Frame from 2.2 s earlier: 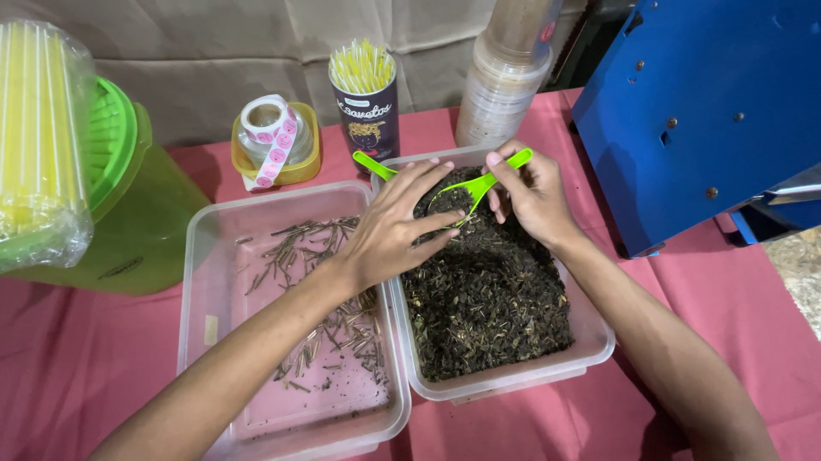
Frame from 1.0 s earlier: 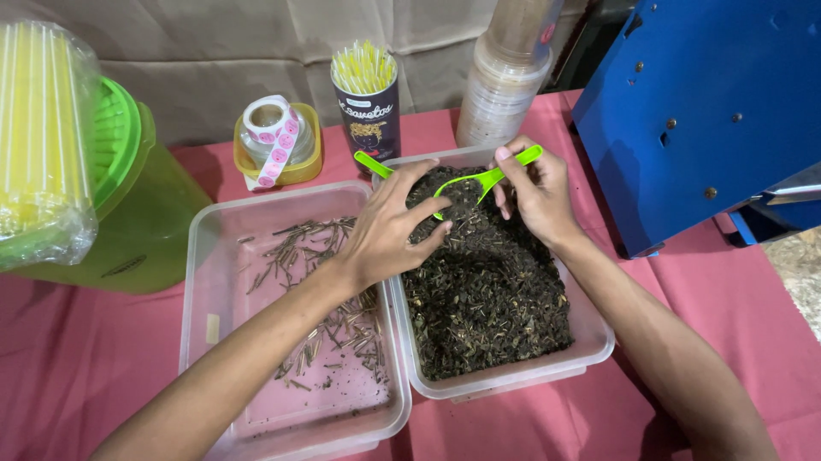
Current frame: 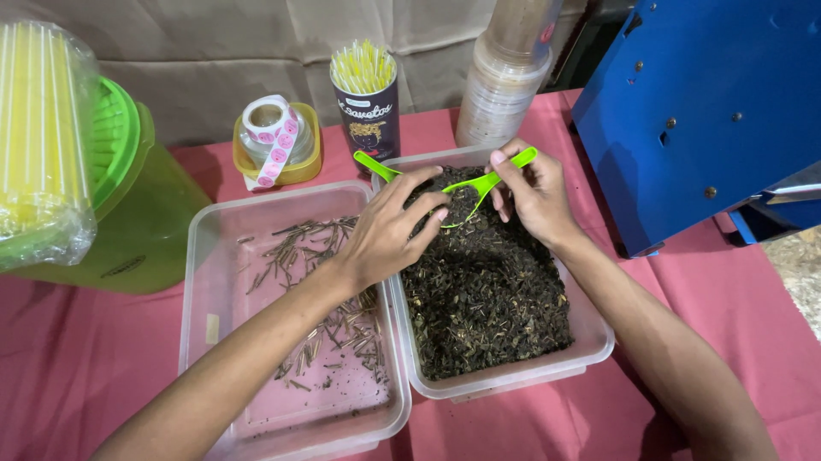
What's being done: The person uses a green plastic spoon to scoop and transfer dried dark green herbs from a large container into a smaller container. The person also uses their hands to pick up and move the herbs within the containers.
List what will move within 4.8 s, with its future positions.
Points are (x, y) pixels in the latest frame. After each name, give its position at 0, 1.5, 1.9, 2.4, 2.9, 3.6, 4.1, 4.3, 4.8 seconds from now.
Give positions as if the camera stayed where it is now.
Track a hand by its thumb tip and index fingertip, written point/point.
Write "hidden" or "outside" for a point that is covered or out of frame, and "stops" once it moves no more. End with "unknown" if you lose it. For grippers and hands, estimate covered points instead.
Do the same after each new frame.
green plastic spoon: (485, 183) (482, 188) (483, 188) (483, 188) (482, 190) (480, 192) (480, 190) (500, 172) (505, 173)
left hand: (443, 214)/(448, 202) (443, 219)/(444, 218) (433, 214)/(449, 202) (436, 218)/(445, 216) (446, 220)/(452, 215) (443, 216)/(446, 213) (439, 208)/(441, 209) (441, 214)/(440, 212) (439, 222)/(443, 222)
right hand: (496, 155)/(486, 169) (492, 160)/(482, 176) (493, 160)/(483, 176) (492, 160)/(482, 175) (490, 161)/(480, 177) (487, 165)/(481, 182) (491, 180)/(495, 192) (504, 161)/(509, 168) (508, 175)/(510, 172)

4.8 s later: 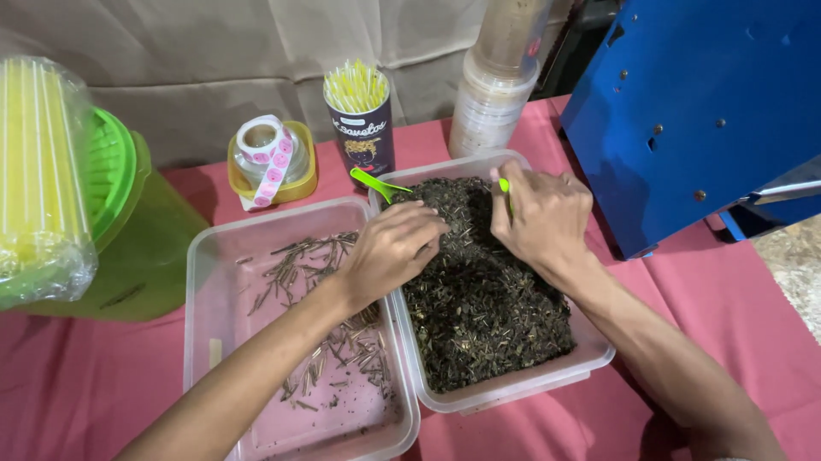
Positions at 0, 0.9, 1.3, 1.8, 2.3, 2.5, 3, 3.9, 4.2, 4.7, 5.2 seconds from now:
green plastic spoon: (503, 186) (481, 210) (474, 214) (475, 219) (474, 219) stops
left hand: (440, 236)/(444, 236) (442, 239)/(450, 240) (441, 239)/(452, 239) (450, 253)/(460, 244) (453, 257)/(458, 242) (450, 257)/(455, 246) (447, 252)/(447, 245) (445, 229)/(431, 234) (448, 230)/(441, 229) (444, 235)/(441, 233) (431, 222)/(426, 227)
right hand: (505, 187)/(507, 185) (485, 177)/(482, 197) (477, 183)/(475, 202) (473, 189)/(473, 209) (472, 191)/(474, 209) (472, 191)/(473, 211) (471, 191)/(473, 211) (469, 190)/(456, 189) (474, 187)/(462, 188) (477, 183)/(464, 188) (478, 221)/(467, 212)

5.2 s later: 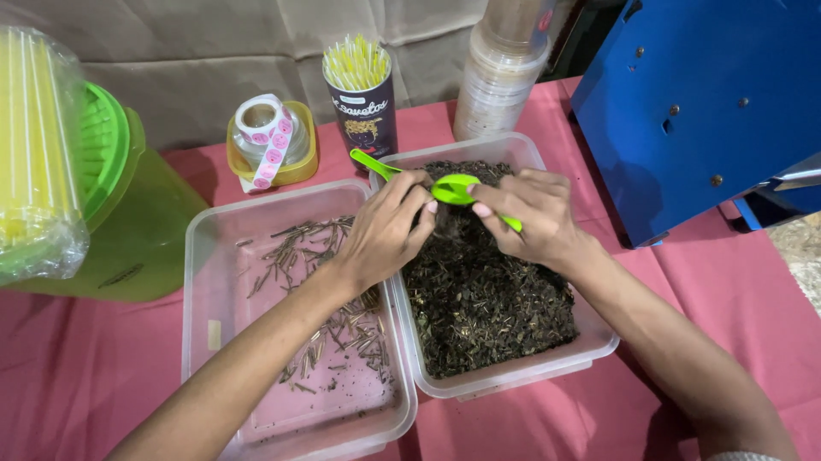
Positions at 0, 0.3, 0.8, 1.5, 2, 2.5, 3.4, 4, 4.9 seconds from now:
green plastic spoon: (470, 196) (491, 201) (480, 214) (480, 215) (477, 206) (479, 202) (463, 195) (335, 246) (467, 210)
left hand: (431, 203)/(425, 208) (432, 202)/(430, 206) (436, 206)/(430, 213) (446, 238)/(437, 239) (449, 234)/(439, 233) (449, 232)/(452, 223) (432, 235)/(433, 229) (326, 283)/(327, 268) (418, 204)/(428, 184)
right hand: (478, 201)/(467, 193) (495, 182)/(508, 200) (479, 178)/(492, 190) (482, 177)/(490, 197) (478, 163)/(484, 189) (488, 154)/(483, 181) (476, 155)/(468, 181) (339, 219)/(351, 240) (465, 195)/(463, 196)

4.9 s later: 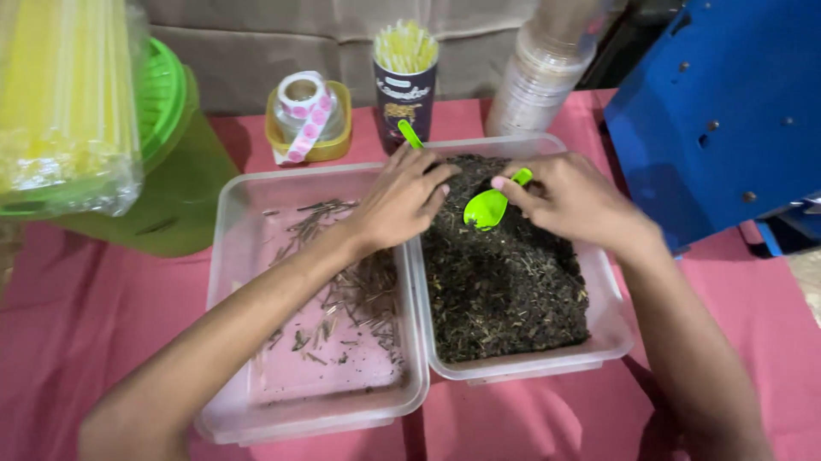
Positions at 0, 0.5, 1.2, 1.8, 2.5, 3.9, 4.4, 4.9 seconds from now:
green plastic spoon: (495, 201) (499, 218) (486, 312) (519, 225) (507, 257) (577, 221) (522, 237) (516, 199)
left hand: (445, 192)/(456, 175) (442, 200)/(454, 182) (418, 204)/(455, 181) (421, 207)/(441, 194) (430, 217)/(435, 232) (413, 213)/(455, 215) (438, 211)/(454, 215) (462, 208)/(472, 191)
right hand: (495, 186)/(492, 187) (532, 226)/(496, 185) (489, 322)/(478, 315) (519, 234)/(501, 228) (510, 262)/(493, 259) (596, 220)/(598, 216) (526, 238)/(533, 235) (532, 202)/(537, 198)

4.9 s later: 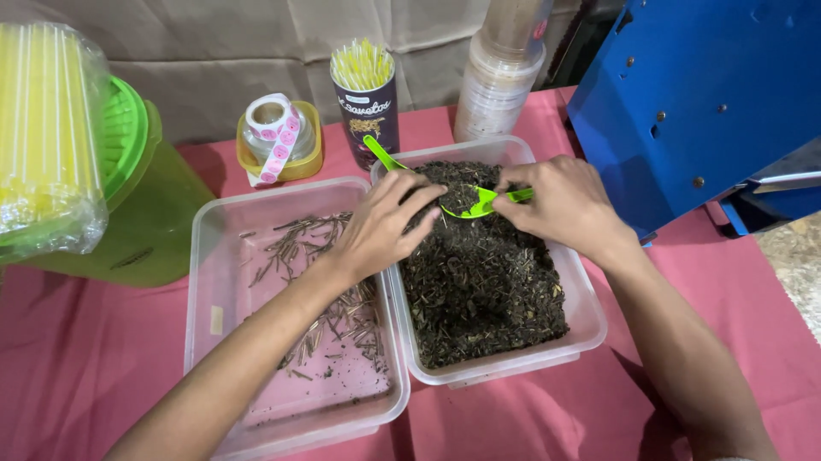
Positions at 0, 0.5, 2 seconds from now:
green plastic spoon: (485, 200) (480, 201) (497, 157)
left hand: (433, 213)/(441, 195) (443, 221)/(446, 214) (449, 203)/(452, 180)
right hand: (500, 202)/(506, 197) (491, 201)/(480, 190) (480, 155)/(505, 180)

